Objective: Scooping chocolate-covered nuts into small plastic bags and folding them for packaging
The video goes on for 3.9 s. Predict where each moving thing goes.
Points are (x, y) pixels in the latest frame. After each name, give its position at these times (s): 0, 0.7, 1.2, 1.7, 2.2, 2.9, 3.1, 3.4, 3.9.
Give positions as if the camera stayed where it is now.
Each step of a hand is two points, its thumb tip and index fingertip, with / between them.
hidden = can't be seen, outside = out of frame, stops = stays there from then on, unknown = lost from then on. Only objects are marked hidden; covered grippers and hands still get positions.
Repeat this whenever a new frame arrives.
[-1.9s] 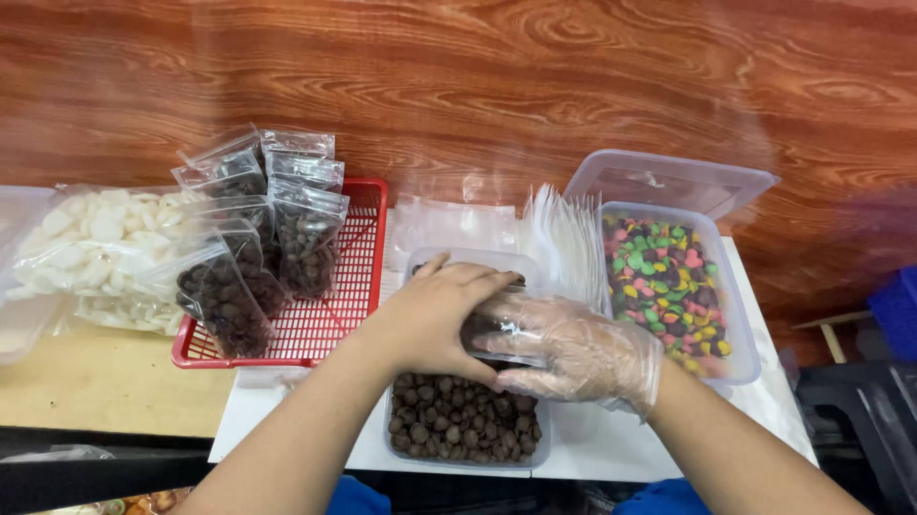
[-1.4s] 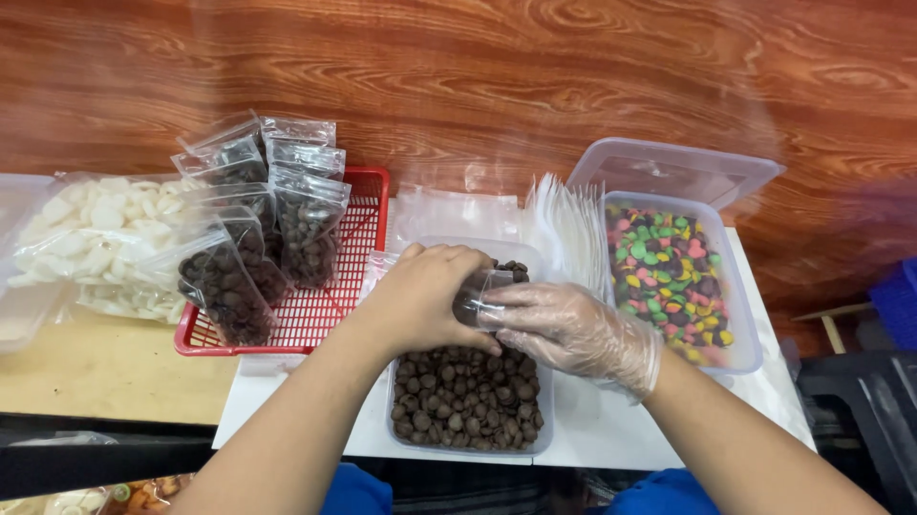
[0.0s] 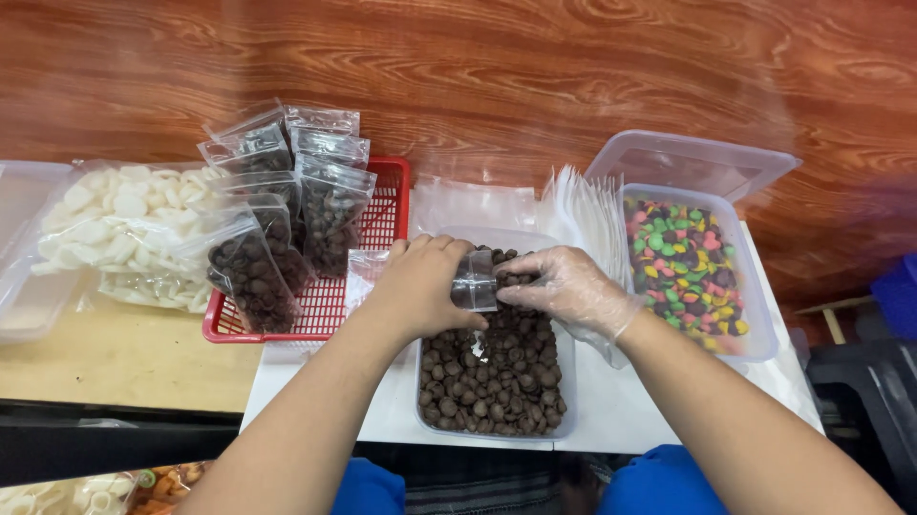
small clear zip bag of chocolate nuts: (461, 282) (483, 283) (481, 280) (482, 281) (480, 277) (480, 279) (478, 286) (455, 270) (447, 268)
left hand: (482, 330)/(470, 249) (506, 327)/(486, 250) (511, 324)/(488, 252) (517, 325)/(494, 251) (516, 323)/(490, 252) (511, 315)/(512, 248) (501, 333)/(506, 251) (478, 316)/(467, 236) (480, 309)/(462, 241)
right hand: (503, 296)/(499, 268) (505, 284)/(502, 252) (510, 291)/(498, 265) (527, 291)/(501, 257) (511, 281)/(501, 250) (494, 315)/(487, 303) (505, 304)/(498, 293) (504, 289)/(502, 269) (479, 315)/(477, 276)

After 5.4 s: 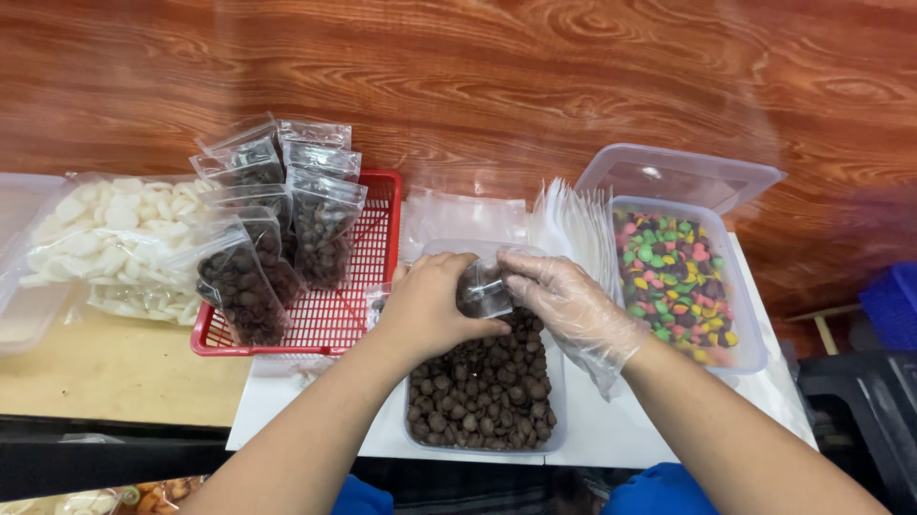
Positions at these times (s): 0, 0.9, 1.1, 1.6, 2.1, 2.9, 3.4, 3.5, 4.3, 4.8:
small clear zip bag of chocolate nuts: (471, 290) (470, 285) (468, 283) (475, 296) (447, 282) (449, 287) (444, 279) (442, 278) (450, 283) (449, 286)
left hand: (504, 335)/(477, 263) (513, 325)/(488, 251) (516, 322)/(491, 250) (515, 350)/(509, 256) (473, 325)/(461, 252) (483, 327)/(466, 269) (475, 316)/(457, 267) (476, 316)/(459, 272) (477, 325)/(469, 260) (467, 331)/(463, 255)
right hand: (517, 282)/(496, 254) (534, 246)/(529, 235) (519, 300)/(498, 279) (511, 321)/(493, 319) (518, 405)/(503, 359) (464, 399)/(456, 402) (466, 391)/(443, 375) (473, 427)/(441, 406) (495, 336)/(478, 317) (499, 314)/(488, 306)

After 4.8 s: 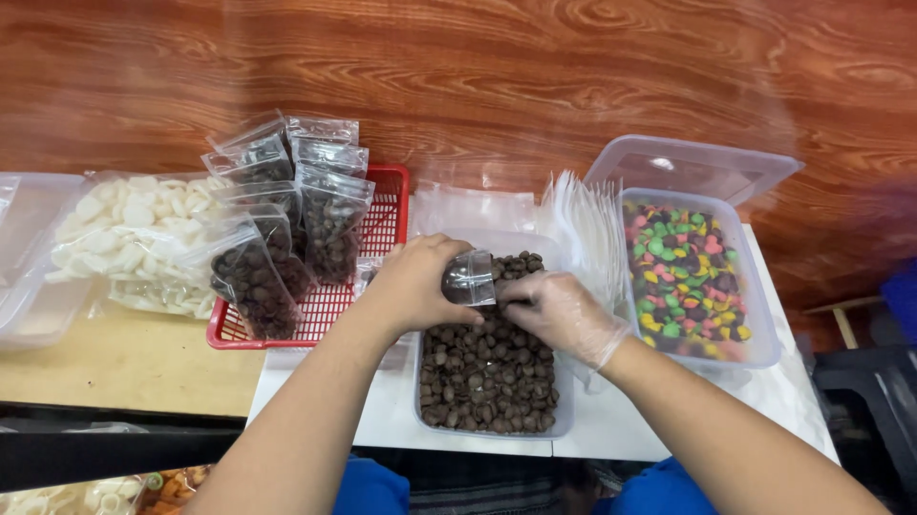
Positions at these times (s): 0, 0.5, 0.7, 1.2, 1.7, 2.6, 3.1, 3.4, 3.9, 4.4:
small clear zip bag of chocolate nuts: (457, 280) (480, 289) (480, 288) (484, 282) (481, 266) (485, 270) (484, 282) (463, 265) (456, 279) (477, 279)
left hand: (475, 325)/(470, 250) (498, 336)/(495, 258) (501, 334)/(493, 258) (508, 329)/(501, 255) (516, 305)/(509, 232) (517, 310)/(517, 235) (509, 319)/(518, 242) (487, 303)/(482, 231) (472, 324)/(467, 267) (485, 332)/(481, 267)
right hand: (507, 308)/(496, 300) (511, 298)/(514, 269) (514, 295)/(512, 272) (510, 274)/(511, 262) (504, 249)/(503, 237) (522, 316)/(507, 279) (508, 325)/(487, 289) (523, 269)/(527, 235) (486, 353)/(478, 322) (493, 357)/(482, 330)

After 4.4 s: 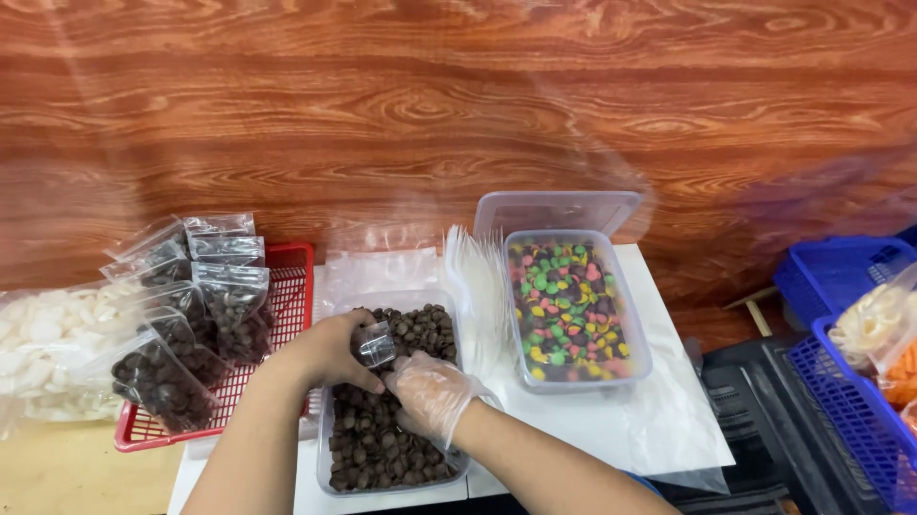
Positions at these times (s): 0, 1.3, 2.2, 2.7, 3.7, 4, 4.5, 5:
left hand: (375, 394)/(376, 331) (395, 393)/(379, 326) (401, 379)/(383, 319) (400, 394)/(388, 325) (390, 380)/(371, 320) stops
right hand: (404, 411)/(393, 387) (407, 326)/(412, 311) (399, 331)/(391, 318) (421, 323)/(415, 303) (393, 411)/(398, 370) (401, 403)/(405, 376) (399, 404)/(404, 379) (410, 400)/(412, 392)

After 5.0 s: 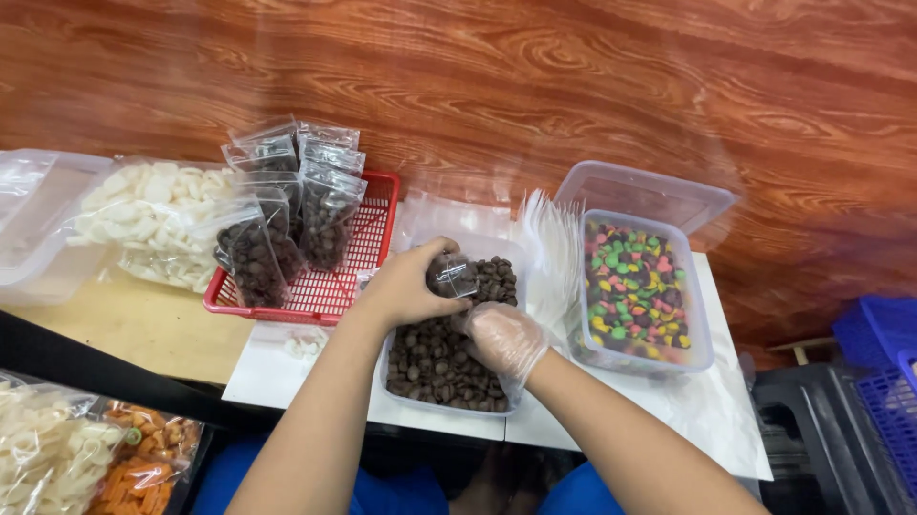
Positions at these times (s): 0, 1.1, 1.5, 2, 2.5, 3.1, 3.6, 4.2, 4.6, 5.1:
right hand: (463, 342)/(465, 337) (496, 277)/(489, 268) (444, 357)/(452, 325) (446, 348)/(443, 339) (482, 286)/(479, 264) (472, 291)/(464, 252) (475, 271)/(475, 263) (457, 321)/(462, 312) (459, 315)/(461, 307) (466, 285)/(462, 261)

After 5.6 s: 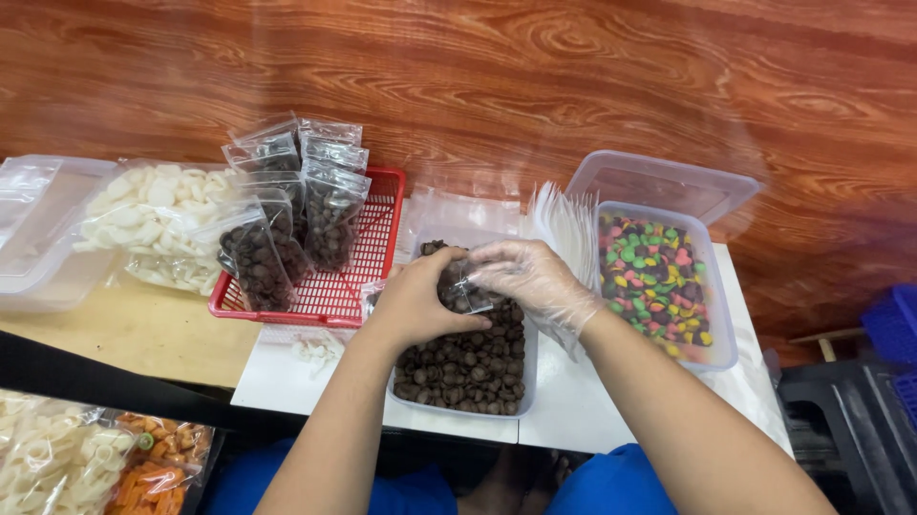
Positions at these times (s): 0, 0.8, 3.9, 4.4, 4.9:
left hand: (485, 330)/(469, 256) (484, 305)/(464, 245) unknown
right hand: (472, 282)/(467, 256) (482, 252)/(474, 241) (477, 283)/(474, 280) stops

